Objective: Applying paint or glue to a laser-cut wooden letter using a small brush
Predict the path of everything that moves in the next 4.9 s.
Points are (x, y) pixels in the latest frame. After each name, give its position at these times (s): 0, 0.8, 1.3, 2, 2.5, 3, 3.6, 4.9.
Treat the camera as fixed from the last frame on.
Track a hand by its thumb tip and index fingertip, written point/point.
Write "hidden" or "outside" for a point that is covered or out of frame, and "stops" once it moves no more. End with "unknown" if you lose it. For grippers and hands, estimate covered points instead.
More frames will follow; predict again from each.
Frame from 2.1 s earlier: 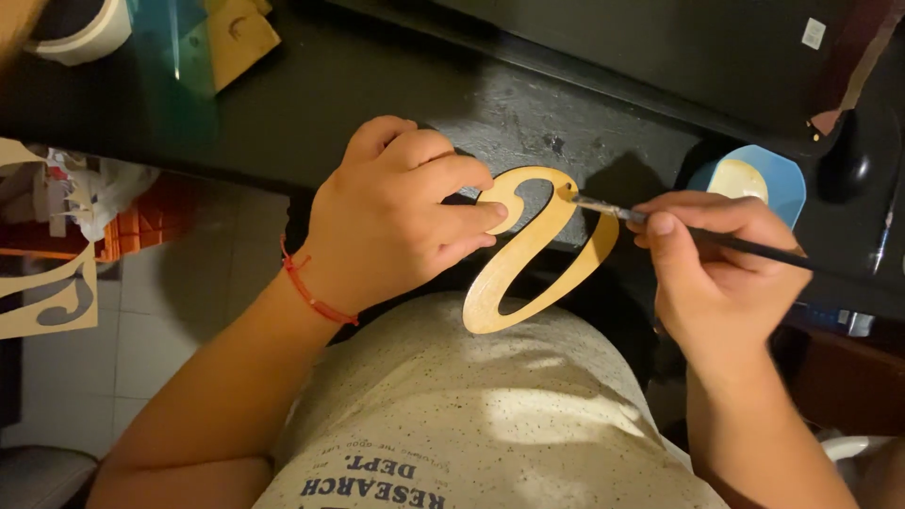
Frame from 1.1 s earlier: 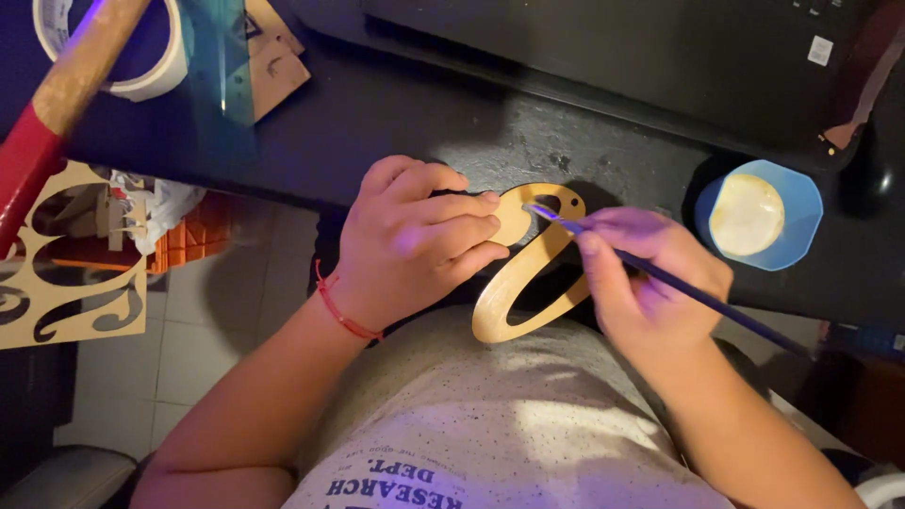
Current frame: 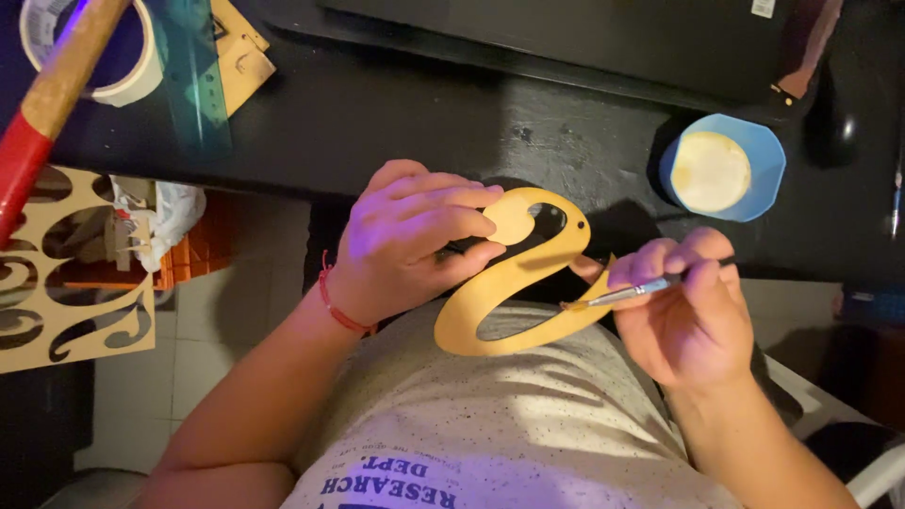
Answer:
wooden cursive letter: (515, 274) (525, 370) (522, 362) (476, 370) (523, 404) (530, 463) (528, 499) (539, 503)
black-handled paintbrush: (665, 281) (725, 424) outside (894, 192) (894, 464) outside outside outside
left hand: (503, 231)/(484, 231) (487, 490)/(554, 296) (396, 369)/(586, 309) (368, 377)/(543, 317) (430, 400)/(602, 352) (423, 449)/(591, 442) (423, 476)/(593, 498) (430, 508)/(628, 458)
right hand: (702, 268)/(682, 273) (801, 404)/(789, 415) outside outside/(885, 192) (890, 476)/(872, 418) (790, 499)/(788, 454) outside/(780, 489) outside

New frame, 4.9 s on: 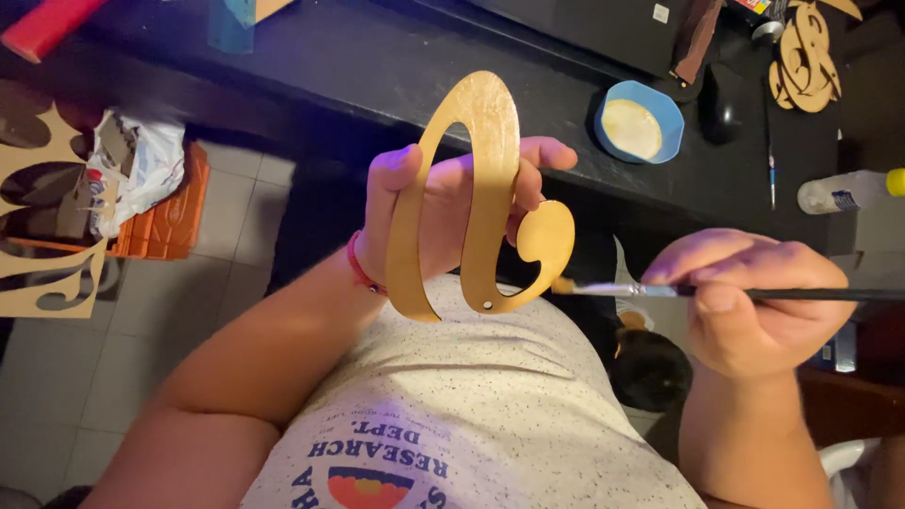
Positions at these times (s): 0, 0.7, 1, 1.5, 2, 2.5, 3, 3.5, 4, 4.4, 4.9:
wooden cursive letter: (492, 195) (491, 195) (488, 182) (489, 176) (483, 184) (490, 201) (509, 212) (517, 218) (537, 230) (535, 257) (544, 261)
black-handled paintbrush: (735, 293) (720, 326) (704, 363) (716, 350) (676, 354) (668, 349) (671, 343) (697, 303) (716, 299) (734, 271) (741, 269)
left hand: (413, 152)/(557, 184) (419, 154)/(539, 193) (412, 146)/(529, 191) (409, 151)/(524, 179) (411, 163)/(523, 199) (422, 173)/(530, 217) (445, 178)/(564, 213) (450, 175)/(566, 230) (471, 189)/(608, 219) (480, 194)/(605, 239) (495, 202)/(617, 235)
right hand: (712, 286)/(714, 280) (707, 338)/(705, 320) (680, 346)/(677, 338) (694, 345)/(692, 337) (631, 343)/(638, 334) (611, 328)/(620, 321) (612, 322)/(616, 312) (655, 301)/(653, 290) (668, 287)/(666, 281) (705, 262)/(715, 263) (707, 262)/(731, 274)

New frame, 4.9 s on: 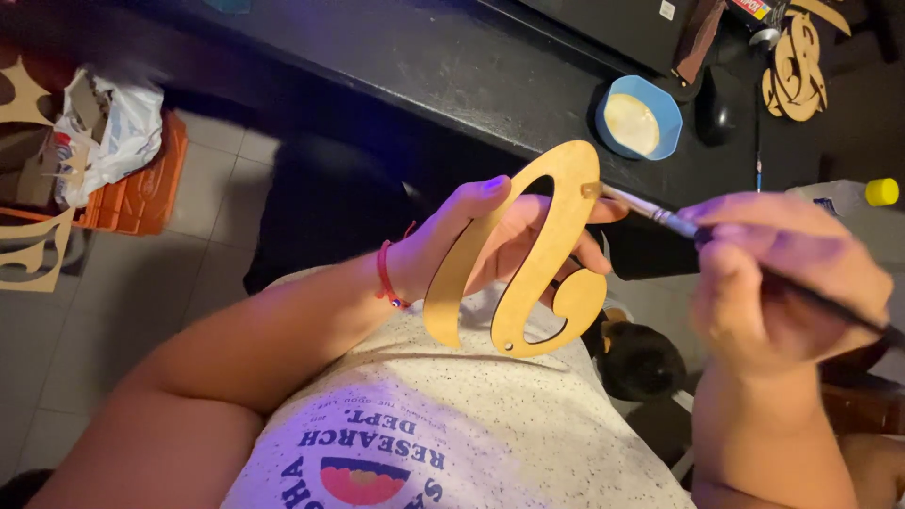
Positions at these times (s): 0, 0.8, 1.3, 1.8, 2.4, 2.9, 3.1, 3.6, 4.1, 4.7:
wooden cursive letter: (550, 247) (552, 265) (548, 273) (551, 267) (550, 247) (541, 232) (539, 233) (538, 238) (537, 229) (542, 224)
black-handled paintbrush: (747, 263) (749, 293) (780, 274) (737, 364) (662, 380) (649, 412) (668, 362) (653, 393) (672, 381) (665, 351)
left hand: (508, 182)/(621, 225) (523, 199)/(617, 253) (545, 211)/(609, 273) (522, 189)/(615, 259) (513, 182)/(609, 236) (505, 164)/(599, 223) (503, 162)/(599, 220) (508, 171)/(598, 228) (504, 164)/(596, 219) (512, 163)/(597, 217)
right hand: (715, 254)/(734, 267) (688, 286)/(721, 293) (735, 275)/(778, 302) (681, 327)/(690, 314) (659, 386)/(631, 395) (607, 384)/(646, 406) (643, 378)/(640, 358) (609, 402)/(617, 379) (661, 402)/(673, 374) (653, 372)/(648, 358)

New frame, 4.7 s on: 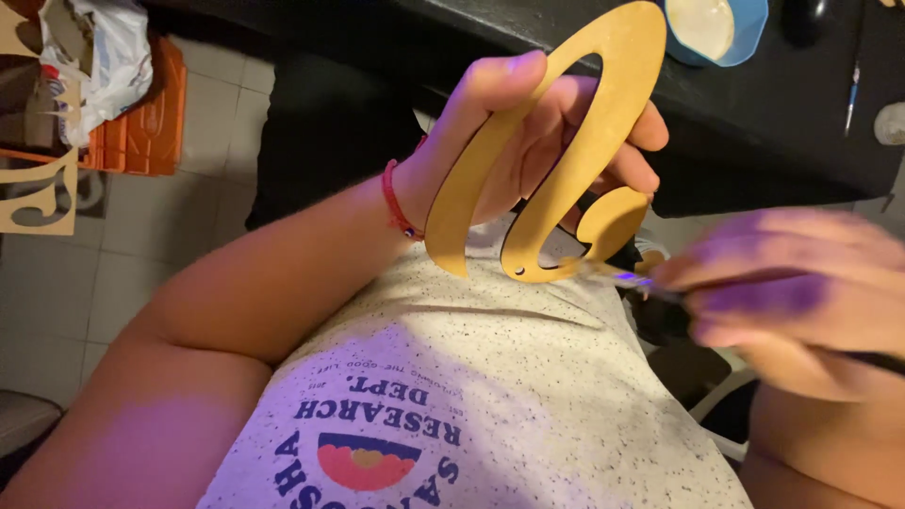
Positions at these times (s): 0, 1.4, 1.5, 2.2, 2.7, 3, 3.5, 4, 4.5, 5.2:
wooden cursive letter: (584, 154) (600, 170) (604, 169) (613, 179) (608, 179) (613, 182) (607, 182) (613, 181) (608, 184) (602, 193)
black-handled paintbrush: (730, 314) (811, 328) (807, 306) (828, 302) (862, 281) (890, 263) (860, 348) (836, 300) (863, 280) (805, 364)
left hand: (548, 65)/(659, 143) (549, 68)/(674, 152) (551, 71)/(674, 155) (560, 92)/(679, 151) (559, 89)/(669, 163) (562, 91)/(672, 167) (544, 84)/(669, 165) (560, 92)/(672, 168) (554, 95)/(678, 164) (568, 105)/(679, 171)
right hand: (711, 338)/(707, 323) (781, 313)/(791, 321) (771, 301)/(786, 301) (811, 303)/(799, 290) (898, 284)/(883, 289) (904, 261)/(904, 279) (876, 355)/(898, 354) (838, 302)/(865, 299) (866, 274)/(877, 306) (803, 365)/(822, 355)

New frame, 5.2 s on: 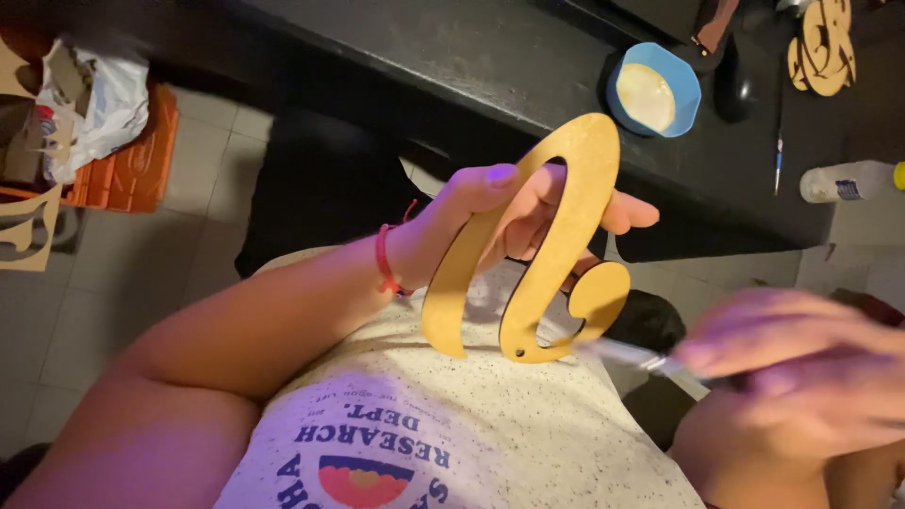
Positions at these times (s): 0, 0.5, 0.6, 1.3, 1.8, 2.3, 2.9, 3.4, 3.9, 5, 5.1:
wooden cursive letter: (564, 240) (569, 252) (570, 253) (569, 281) (567, 293) (568, 288) (580, 280) (574, 271) (576, 263) (569, 254) (568, 251)
black-handled paintbrush: (738, 386) (734, 363) (713, 358) (801, 314) (852, 209) (841, 278) (785, 331) (722, 352) (715, 356) (725, 259) (737, 247)
left hand: (534, 172)/(626, 224) (530, 190)/(632, 237) (528, 190)/(644, 235) (547, 213)/(628, 276) (536, 227)/(614, 290) (546, 231)/(632, 269) (541, 232)/(619, 273) (570, 216)/(621, 260) (553, 182)/(623, 262) (548, 162)/(628, 226) (547, 156)/(622, 238)
right hand: (737, 388)/(749, 378) (720, 360)/(728, 350) (692, 360)/(681, 343) (804, 312)/(818, 300) (819, 199)/(842, 202) (829, 286)/(862, 262) (750, 328)/(786, 318) (705, 317)/(715, 328) (702, 310)/(725, 330) (687, 216)/(697, 248) (697, 207)/(712, 241)

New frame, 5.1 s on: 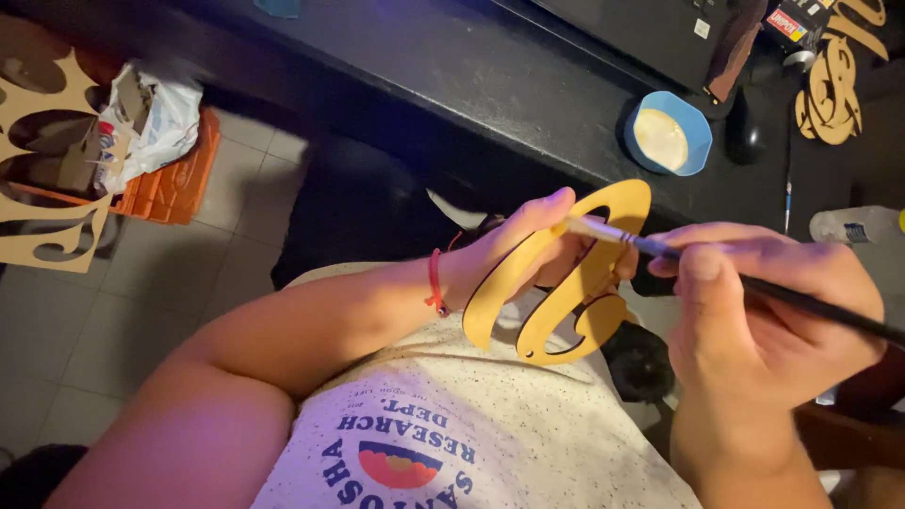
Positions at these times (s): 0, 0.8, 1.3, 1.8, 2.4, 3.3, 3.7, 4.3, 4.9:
wooden cursive letter: (585, 276) (588, 270) (582, 269) (576, 270) (572, 264) (570, 264) stops
black-handled paintbrush: (735, 277) (662, 387) (640, 377) (682, 370) (629, 401) (638, 325) (598, 419) (622, 393) (585, 416)
left hand: (570, 192)/(634, 268) (561, 180)/(622, 268) (556, 176)/(624, 274) (556, 186)/(616, 275) (551, 171)/(609, 265) (564, 174)/(610, 258) (559, 177)/(605, 263) (561, 182)/(603, 271) (560, 184)/(602, 276)
right hand: (700, 241)/(715, 272) (607, 348)/(628, 364) (617, 366)/(627, 365) (636, 364)/(650, 345) (569, 358)/(598, 367) (589, 297)/(613, 311) (549, 407)/(579, 393) (573, 380)/(614, 397) (542, 406)/(575, 408)

